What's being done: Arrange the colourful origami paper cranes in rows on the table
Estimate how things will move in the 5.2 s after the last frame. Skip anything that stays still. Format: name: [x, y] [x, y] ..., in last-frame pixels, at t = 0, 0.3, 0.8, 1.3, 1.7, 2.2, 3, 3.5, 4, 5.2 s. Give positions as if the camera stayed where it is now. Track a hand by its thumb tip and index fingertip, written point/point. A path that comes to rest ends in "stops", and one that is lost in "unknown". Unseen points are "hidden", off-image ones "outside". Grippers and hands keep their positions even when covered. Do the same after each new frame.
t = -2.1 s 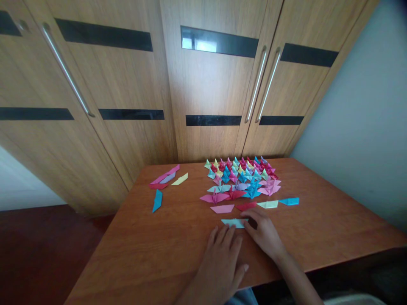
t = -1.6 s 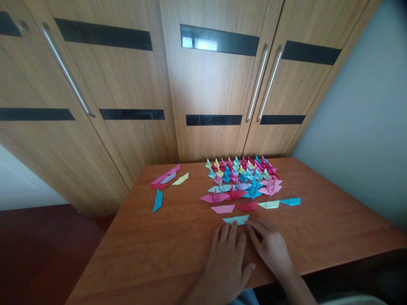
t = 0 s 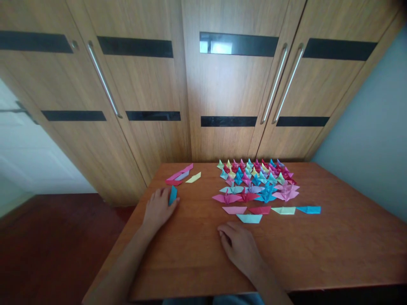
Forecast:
blue paper boat: [172, 195] [173, 194] [189, 201] [230, 223] [236, 227] [280, 224] [274, 219] [272, 217] [276, 217] [276, 217]
red paper boat: [174, 183] [174, 183] [174, 183] [174, 183] [174, 183] [174, 183] [174, 183] [174, 183] [174, 183] [183, 199]
left hand: [177, 198]/[171, 190] [174, 197]/[171, 194] [188, 203]/[188, 203] [231, 228]/[230, 235] [231, 231]/[228, 242] [230, 232]/[229, 242] [231, 234]/[229, 243] [230, 235]/[230, 244] [206, 212]/[209, 213] [181, 204]/[183, 200]
right hand: [225, 233]/[217, 234] [226, 233]/[219, 234] [226, 233]/[219, 233] [234, 226]/[234, 225] [244, 227]/[243, 234] [289, 221]/[289, 227] [278, 219]/[285, 223] [280, 217]/[285, 220] [225, 226]/[227, 233] [219, 234]/[220, 240]

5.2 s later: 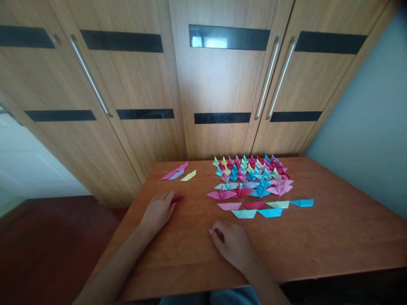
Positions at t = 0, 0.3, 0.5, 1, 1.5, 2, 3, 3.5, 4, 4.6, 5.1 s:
red paper boat: [177, 198] [194, 211] [212, 221] [215, 225] [221, 221] [295, 213] [294, 209] stops
yellow paper boat: [189, 176] [189, 176] [189, 176] [189, 176] [189, 176] [189, 176] [189, 176] [189, 176] [191, 174] [203, 186] [244, 231]
left hand: [175, 203]/[177, 199] [193, 215]/[194, 216] [212, 225]/[212, 228] [217, 229]/[218, 232] [214, 224]/[215, 225] [215, 226]/[215, 232] [216, 228]/[217, 233] [190, 185]/[188, 179] [189, 177]/[188, 175] [201, 187]/[200, 188] [241, 233]/[242, 236]
right hand: [214, 231]/[215, 237] [214, 226]/[218, 237] [219, 222]/[218, 230] [217, 226]/[217, 230] [226, 219]/[223, 229] [306, 210]/[305, 220] [302, 209]/[306, 216] [237, 220]/[242, 232] [235, 223]/[240, 236] [237, 222]/[238, 232] [247, 229]/[247, 231]

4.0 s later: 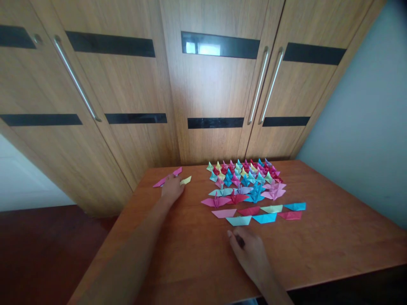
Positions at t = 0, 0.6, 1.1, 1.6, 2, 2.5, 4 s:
yellow paper boat: [185, 181] [197, 194] [240, 242] [234, 236] [233, 233] stops
lavender paper boat: [170, 182] [170, 182] [170, 182] [170, 182] [170, 182] [170, 182] [186, 203]
bright pink paper boat: [160, 182] [160, 182] [160, 182] [160, 182] [160, 182] [160, 182] [184, 195]
left hand: [183, 184]/[182, 182] [195, 195]/[194, 196] [237, 243]/[238, 246] [227, 248]/[235, 238] [238, 265]/[241, 242] [234, 267]/[241, 245] [184, 209]/[187, 197]
right hand: [230, 233]/[236, 246] [233, 231]/[234, 242] [243, 239]/[243, 240] [241, 233]/[242, 232] [242, 233]/[241, 233] [242, 232]/[242, 236] [244, 235]/[242, 237]

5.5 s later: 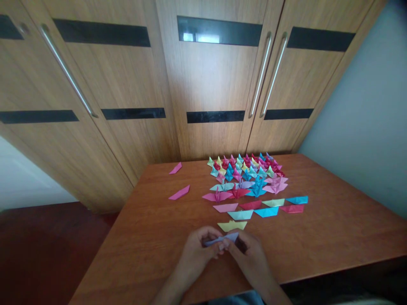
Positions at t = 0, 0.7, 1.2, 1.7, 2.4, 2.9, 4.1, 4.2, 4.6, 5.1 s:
lavender paper boat: [222, 240] [272, 222] [266, 225] [261, 224] stops
bright pink paper boat: [180, 193] [180, 193] [180, 193] [180, 193] [180, 193] [180, 194] [208, 233] [212, 238] [224, 242] [291, 220]
left hand: [226, 244]/[223, 243] [224, 245]/[223, 241] [224, 244]/[224, 241] [223, 246]/[226, 243] [220, 241]/[223, 240] [180, 196]/[180, 189] [211, 237]/[209, 229] [217, 241]/[216, 235] [222, 245]/[222, 243] [220, 246]/[222, 243]
right hand: [225, 240]/[224, 245] [278, 222]/[277, 229] [271, 223]/[276, 214] [266, 221]/[271, 214] [248, 221]/[245, 218] [203, 238]/[198, 243] [218, 230]/[215, 229] [219, 233]/[217, 236] [231, 237]/[230, 242] [298, 218]/[302, 221]

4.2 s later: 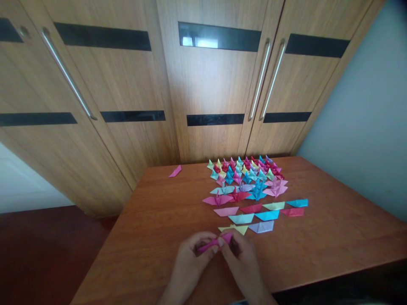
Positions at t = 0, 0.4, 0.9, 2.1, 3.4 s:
bright pink paper boat: [214, 244] [226, 247] [293, 224] [288, 223] [288, 223]
bright pink paper boat: [176, 171] [176, 171] [176, 171] [176, 171] [175, 182]
left hand: [219, 247]/[218, 240] [224, 250]/[224, 248] [222, 251]/[224, 249] [206, 224]/[209, 224] [174, 185]/[175, 183]
right hand: [221, 239]/[218, 241] [233, 243]/[231, 248] [299, 222]/[304, 225] [247, 217]/[243, 214] [196, 234]/[189, 237]

